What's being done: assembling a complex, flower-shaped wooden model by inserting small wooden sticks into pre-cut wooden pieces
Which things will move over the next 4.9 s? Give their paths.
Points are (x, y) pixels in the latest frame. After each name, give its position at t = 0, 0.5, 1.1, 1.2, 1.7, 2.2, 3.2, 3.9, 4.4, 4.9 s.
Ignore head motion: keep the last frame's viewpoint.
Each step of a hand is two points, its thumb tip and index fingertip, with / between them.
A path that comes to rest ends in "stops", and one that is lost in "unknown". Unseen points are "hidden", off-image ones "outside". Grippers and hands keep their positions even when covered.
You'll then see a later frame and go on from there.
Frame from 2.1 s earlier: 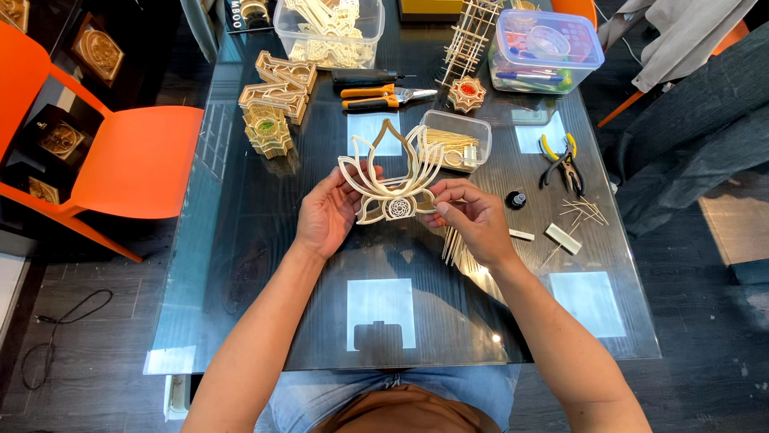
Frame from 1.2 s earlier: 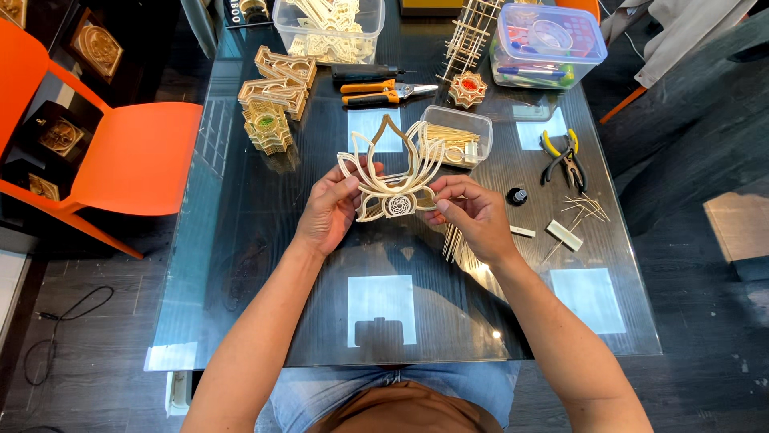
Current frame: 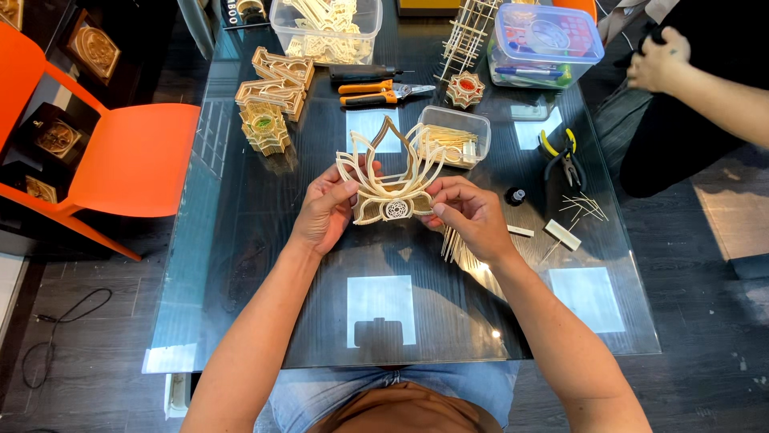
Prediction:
wooden lotus flower model: (389, 178) (391, 178) (400, 183) (402, 184) (407, 194) (408, 197) (407, 170) (391, 200) (389, 214) (388, 189)
thin wooden stick: hidden hidden hidden hidden hidden hidden hidden (454, 202) (446, 197) (439, 194)
left hand: (357, 185)/(364, 156) (358, 185)/(365, 157) (365, 191)/(370, 157) (368, 194)/(372, 162) (382, 210)/(377, 188) (383, 204)/(373, 194) (331, 176)/(363, 152) (353, 171)/(372, 165) (360, 176)/(378, 180) (324, 162)/(347, 159)
right hand: (432, 206)/(430, 205) (435, 205)/(433, 204) (455, 185)/(453, 183) (457, 182)/(455, 180) (461, 178)/(457, 175) (458, 177)/(456, 174) (460, 177)/(459, 175) (455, 189)/(455, 187) (443, 206)/(442, 204) (444, 191)/(443, 189)

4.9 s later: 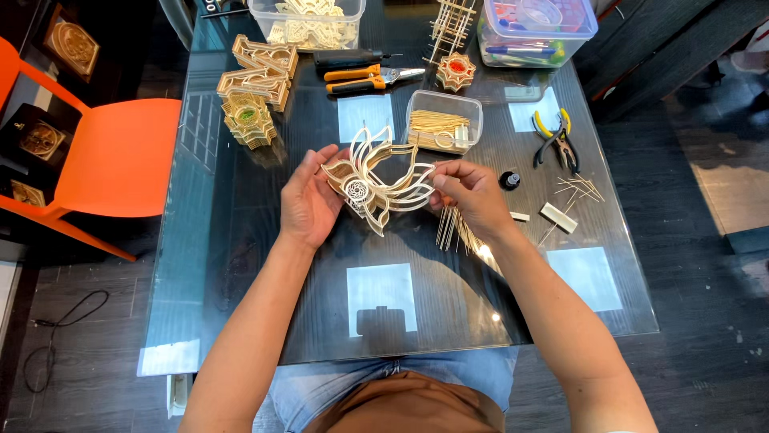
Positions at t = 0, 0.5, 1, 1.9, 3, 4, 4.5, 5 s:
thin wooden stick: (430, 182) (426, 183) (421, 192) (462, 162) (395, 176) (385, 183) stops
left hand: (310, 154)/(335, 149) (376, 206)/(337, 145) (363, 182)/(336, 145) (383, 226)/(347, 140) (377, 228)/(351, 141) stops
right hand: (435, 178)/(434, 177) (431, 181)/(430, 178) (429, 193)/(428, 190) (465, 169)/(467, 161) (399, 171)/(402, 152) (387, 186)/(390, 185) stops

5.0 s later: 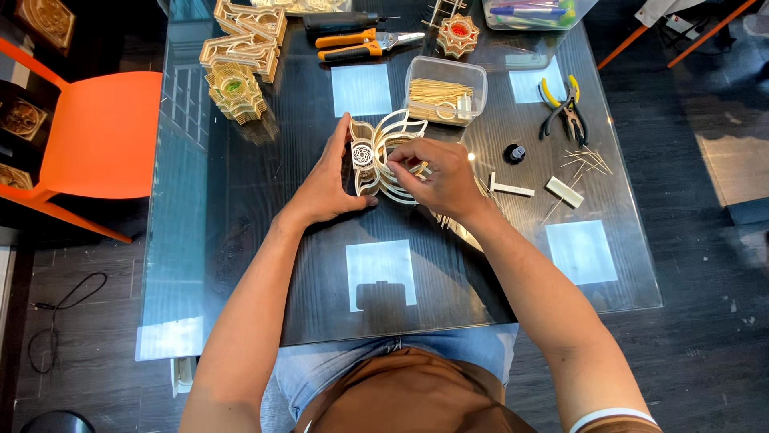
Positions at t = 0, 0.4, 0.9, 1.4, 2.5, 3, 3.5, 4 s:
thin wooden stick: hidden hidden hidden hidden (476, 172) (390, 151) stops
left hand: (377, 206)/(347, 114) (376, 207)/(347, 112) (380, 221)/(333, 111) (346, 196)/(292, 88) (378, 214)/(331, 102) (383, 197)/(355, 116) (379, 195)/(355, 117) (377, 194)/(354, 117)
right hand: (390, 163)/(394, 161) (390, 168)/(392, 166) (482, 179)/(495, 174) (439, 217)/(479, 188) (483, 183)/(480, 142) (393, 157)/(397, 132) (394, 153)/(401, 136) (395, 150)/(402, 135)

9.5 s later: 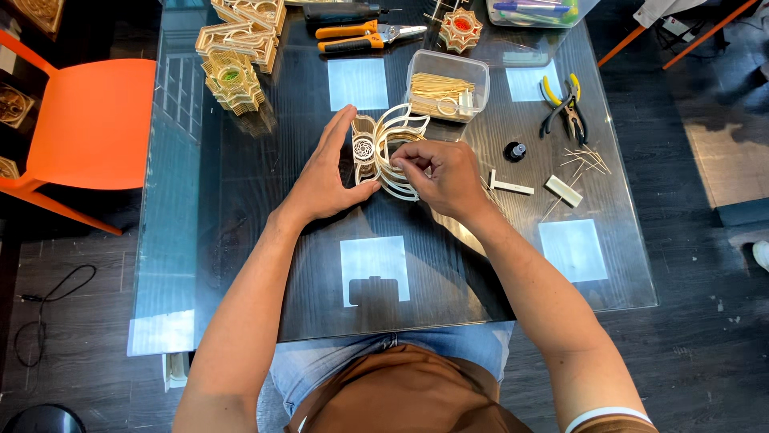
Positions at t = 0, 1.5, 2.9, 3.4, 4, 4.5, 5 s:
thin wooden stick: hidden hidden (403, 142) (400, 143) (399, 146) (391, 160) (393, 156)
right hand: (397, 159)/(395, 159) (475, 204)/(489, 186) (409, 151)/(416, 122) (404, 152)/(411, 123) (403, 154)/(405, 128) (397, 165)/(394, 162) (400, 156)/(399, 153)

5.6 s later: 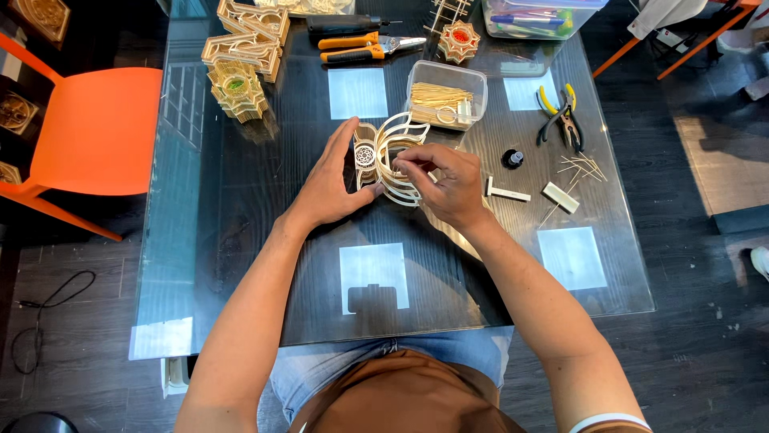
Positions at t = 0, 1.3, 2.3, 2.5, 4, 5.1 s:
thin wooden stick: hidden hidden hidden hidden (467, 188) (407, 150)
right hand: (397, 159)/(398, 156) (395, 166)/(395, 165) (396, 166)/(399, 170) (398, 168)/(398, 171) (481, 210)/(480, 201) (407, 156)/(412, 133)

